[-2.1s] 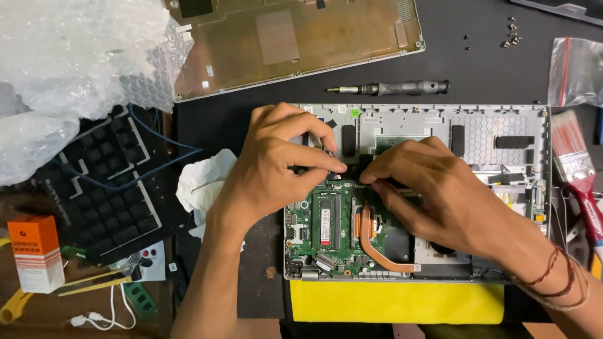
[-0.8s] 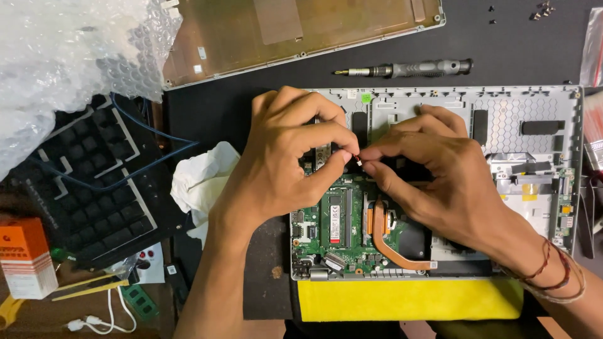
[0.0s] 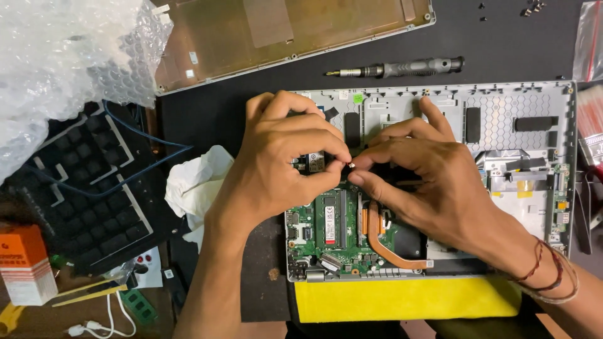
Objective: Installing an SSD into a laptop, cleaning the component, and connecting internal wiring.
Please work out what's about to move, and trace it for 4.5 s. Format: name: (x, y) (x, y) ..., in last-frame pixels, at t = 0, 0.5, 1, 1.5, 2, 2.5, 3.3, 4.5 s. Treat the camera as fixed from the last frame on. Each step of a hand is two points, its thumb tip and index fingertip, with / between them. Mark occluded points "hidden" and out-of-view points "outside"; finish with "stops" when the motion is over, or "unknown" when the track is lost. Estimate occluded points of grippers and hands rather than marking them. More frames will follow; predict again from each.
left hand: (341, 160)/(343, 162) (342, 154)/(348, 163) (344, 159)/(348, 163) (349, 157)/(348, 157) (344, 157)/(344, 160) (340, 158)/(334, 167) stops
right hand: (354, 185)/(359, 166) (359, 180)/(358, 166) (362, 174)/(359, 166) (364, 166)/(364, 156) (358, 177)/(361, 159) (357, 171)/(358, 159) stops

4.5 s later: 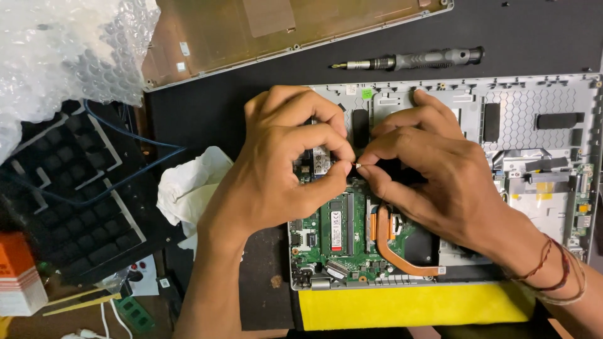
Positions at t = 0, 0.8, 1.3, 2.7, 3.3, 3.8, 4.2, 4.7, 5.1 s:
small white wire connector: (357, 166) (354, 143) (344, 140) (343, 144) (342, 143) (341, 140) (341, 144) (342, 141) (346, 142)
left hand: (346, 165)/(340, 172) (349, 141)/(332, 147) (342, 135)/(343, 135) (341, 141)/(338, 143) (341, 138)/(339, 141) (339, 138)/(336, 141) (335, 142)/(332, 148) (338, 137)/(335, 140) (342, 137)/(343, 137)
right hand: (364, 175)/(367, 164) (356, 158)/(352, 139) (343, 158)/(337, 142) (347, 149)/(346, 147) (347, 147)/(343, 145) (341, 148)/(352, 140) (343, 148)/(351, 146) (348, 150)/(353, 140) (349, 151)/(346, 154)

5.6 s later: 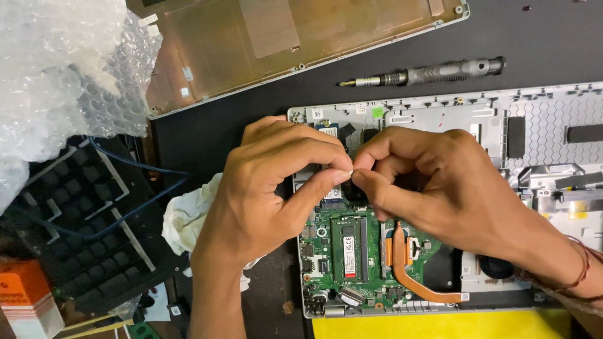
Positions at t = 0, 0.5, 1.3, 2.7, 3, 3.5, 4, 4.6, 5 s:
left hand: (347, 170)/(344, 172) (348, 171)/(345, 173) (347, 172)/(346, 176) (343, 171)/(340, 172) (342, 175)/(340, 177) (346, 176)/(342, 173) (358, 195)/(349, 170) (354, 179)/(347, 173) (349, 170)/(350, 171)
right hand: (357, 184)/(352, 183) (358, 185)/(354, 185) (362, 185)/(359, 186) (356, 179)/(364, 191) (353, 183)/(357, 193) (358, 187)/(355, 192) (358, 189)/(352, 190) (364, 178)/(359, 178) (367, 185)/(362, 177)

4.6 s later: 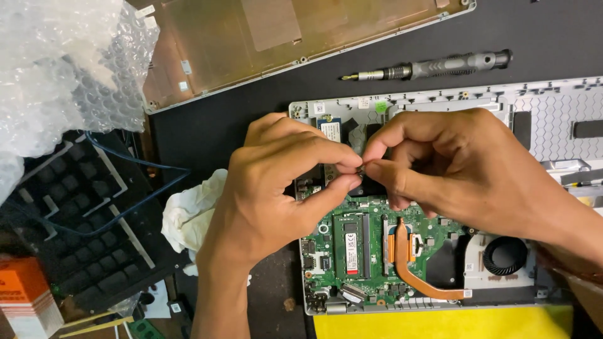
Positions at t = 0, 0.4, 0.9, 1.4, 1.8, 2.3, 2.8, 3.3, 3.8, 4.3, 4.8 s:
small white wire connector: (361, 169) (364, 167) (363, 172) (365, 171) (360, 169) (373, 161) (374, 164) (375, 164) (371, 166) (368, 170) (366, 165)
left hand: (358, 174)/(352, 168) (353, 165)/(354, 166) (354, 179)/(348, 182) (354, 175)/(351, 180) (353, 169)/(347, 180) (361, 153)/(355, 163) (363, 155)/(357, 168) (363, 159)/(361, 167) (359, 164)/(357, 170) (359, 170)/(355, 179) (354, 172)/(349, 176)
right hand: (369, 173)/(363, 173) (371, 180)/(366, 172) (369, 180)/(366, 170) (374, 182)/(367, 168) (372, 178)/(369, 163) (382, 173)/(380, 169) (384, 182)/(382, 160) (384, 179)/(382, 162) (382, 179)/(374, 161) (378, 177)/(376, 181) (375, 176)/(368, 182)

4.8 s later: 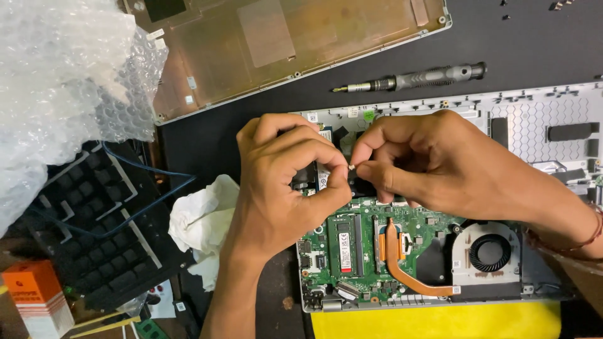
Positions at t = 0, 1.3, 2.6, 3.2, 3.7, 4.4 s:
right hand: (359, 176)/(354, 182) (358, 174)/(358, 190) (363, 173)/(361, 187) (362, 174)/(364, 180) (361, 175)/(362, 177) (371, 172)/(370, 173)

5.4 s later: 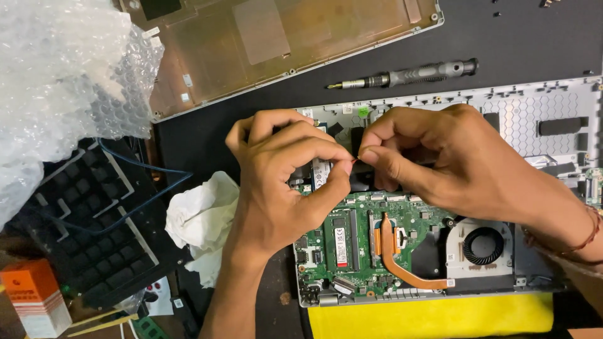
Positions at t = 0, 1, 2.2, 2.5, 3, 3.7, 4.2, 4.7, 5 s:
left hand: (347, 163)/(345, 168) (353, 172)/(347, 174) (348, 166)/(342, 172) (354, 161)/(341, 164) (353, 157)/(350, 162) (353, 166)/(349, 170) (351, 174)/(344, 182) (349, 171)/(346, 178) (351, 166)/(345, 176)
right hand: (367, 160)/(367, 169) (366, 168)/(358, 177) (360, 166)/(354, 177) (363, 162)/(358, 177) (371, 170)/(364, 173) (370, 168)/(366, 160) (375, 172)/(369, 165) (372, 170)/(365, 157) (372, 165)/(367, 155)

